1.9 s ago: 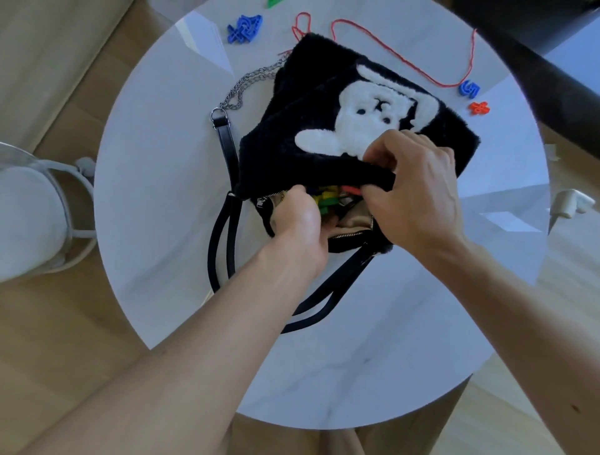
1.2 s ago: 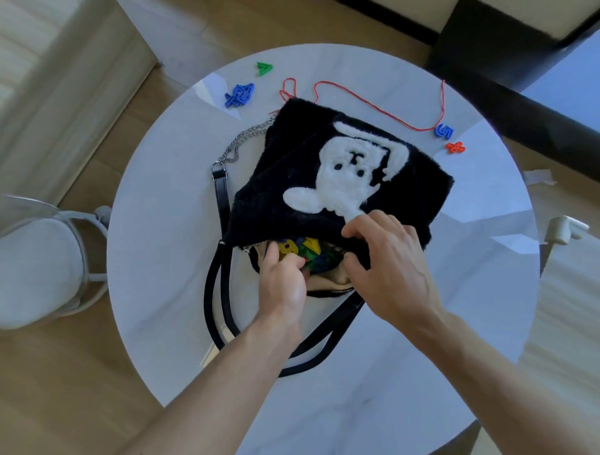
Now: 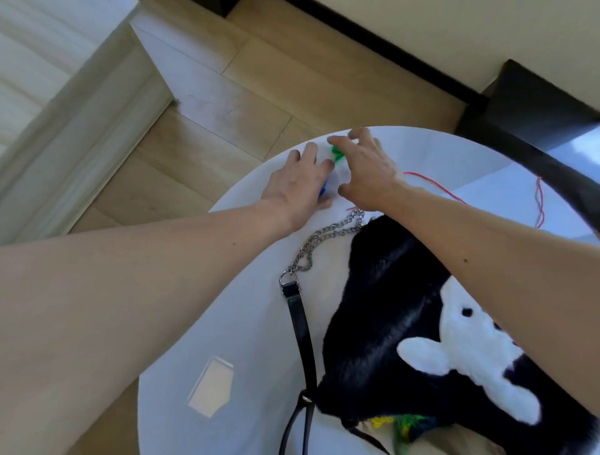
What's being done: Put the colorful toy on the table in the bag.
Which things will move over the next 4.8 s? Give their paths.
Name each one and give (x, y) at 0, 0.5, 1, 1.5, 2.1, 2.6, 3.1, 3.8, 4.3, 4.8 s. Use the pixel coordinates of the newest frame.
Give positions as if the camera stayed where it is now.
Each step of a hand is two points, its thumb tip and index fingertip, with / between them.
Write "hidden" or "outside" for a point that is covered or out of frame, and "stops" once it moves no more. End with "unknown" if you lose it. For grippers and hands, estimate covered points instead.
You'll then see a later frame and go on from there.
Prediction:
bunch of blue toy pieces: (322, 190) (314, 192) (307, 183) (401, 208) (397, 251) (471, 277) (483, 279) (501, 281) (503, 418) (443, 444)
green toy piece: (337, 152) (353, 159) (385, 166) (390, 199) (397, 251) (475, 280) (501, 278) (539, 276) (547, 401) hidden
blue number toy piece: (545, 238) (545, 238) (545, 238) (545, 238) (545, 238) (550, 243) (586, 242) (511, 268) (513, 423) outside
orange toy piece: (559, 257) (559, 257) (559, 257) (559, 257) (559, 257) (558, 250) outside (528, 268) (528, 405) (458, 435)
yellow toy piece: hidden hidden hidden hidden (510, 260) (510, 260) (510, 260) (580, 239) (507, 393) (443, 419)
left hand: (327, 195)/(323, 167) (308, 190)/(314, 187) (316, 181)/(317, 183) (394, 175)/(424, 206) (407, 209)/(421, 236) (482, 240)/(509, 268) (589, 205)/outside (529, 233)/(564, 265) (526, 353)/(573, 409) (444, 433)/(455, 421)
right hand: (345, 185)/(332, 141) (359, 165)/(349, 158) (382, 177)/(381, 167) (415, 236)/(397, 224) (534, 253)/(567, 227) (548, 244)/(551, 232) outside/(598, 209) (565, 249)/(570, 232) outside outside

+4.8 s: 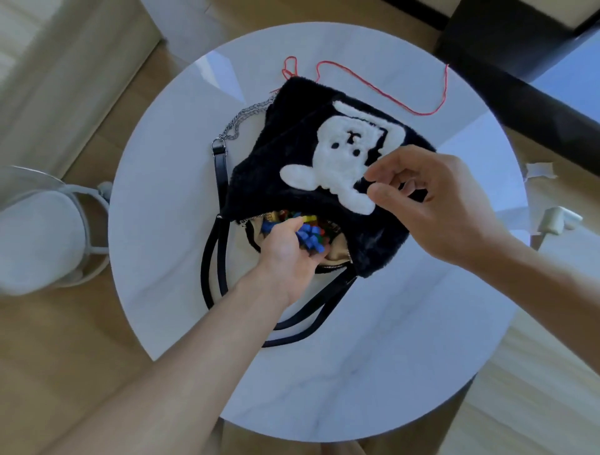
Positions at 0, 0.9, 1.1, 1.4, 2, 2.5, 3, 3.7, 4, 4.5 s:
red rope: (370, 86) (370, 86) (292, 70) (302, 75) outside hidden hidden hidden hidden hidden
left hand: (302, 221)/(316, 220) (290, 230)/(311, 224) (256, 210)/(277, 202) (227, 137)/(239, 132) outside unknown
right hand: (374, 185)/(368, 181) (318, 63)/(325, 48) (279, 67)/(309, 69) (295, 65)/(304, 69) outside unknown

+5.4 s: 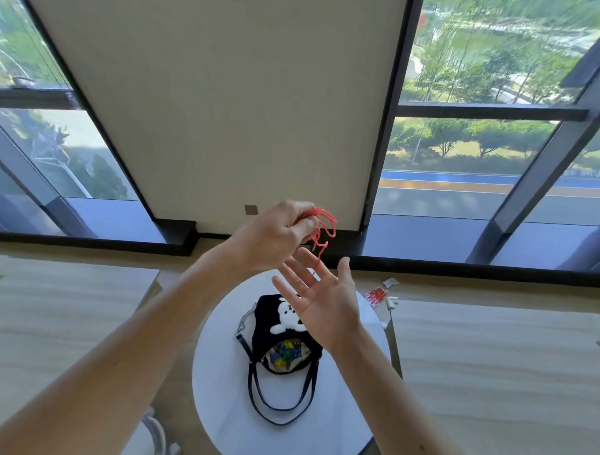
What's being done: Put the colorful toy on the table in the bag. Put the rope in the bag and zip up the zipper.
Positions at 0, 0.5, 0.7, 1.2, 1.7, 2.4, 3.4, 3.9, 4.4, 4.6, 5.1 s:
red rope: (322, 228) (256, 267) (241, 281) (270, 349) (275, 340) (271, 340) (271, 340) (271, 340) (271, 340) (271, 340) (289, 340)
left hand: (315, 217)/(317, 238) (282, 280)/(287, 284) (270, 297)/(264, 305) (260, 355)/(263, 364) (269, 352)/(269, 343) (246, 355)/(250, 352) (249, 349)/(246, 351) (246, 344)/(242, 348) (246, 347)/(243, 346) (276, 359)/(277, 345) (294, 347)/(287, 351)
right hand: (343, 255)/(297, 256) (298, 272)/(275, 269) (293, 293)/(271, 296) (285, 365)/(276, 365) (293, 348)/(289, 349) (278, 378)/(274, 377) (257, 350)/(254, 361) (286, 347)/(286, 360) (296, 349)/(296, 361) (291, 351)/(293, 362) (300, 351)/(296, 351)

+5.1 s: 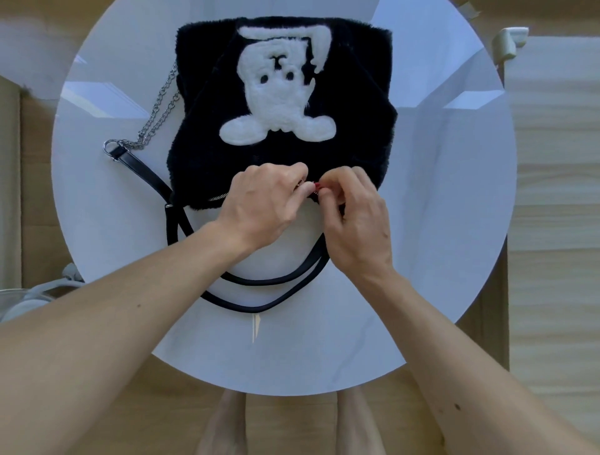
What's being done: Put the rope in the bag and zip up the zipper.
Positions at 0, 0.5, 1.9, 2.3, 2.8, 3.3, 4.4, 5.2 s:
left hand: (311, 178)/(291, 191) (274, 178)/(264, 202) (265, 178)/(265, 171) (266, 175)/(267, 168) (268, 173)/(274, 169) (344, 194)/(329, 191) (293, 175)/(290, 155) (218, 193)/(201, 141)
right hand: (329, 190)/(319, 190) (295, 228)/(311, 186) (342, 187)/(343, 199) (366, 197)/(386, 174) (381, 194)/(395, 190) (360, 185)/(368, 191) (382, 156)/(394, 98) (354, 181)/(377, 134)

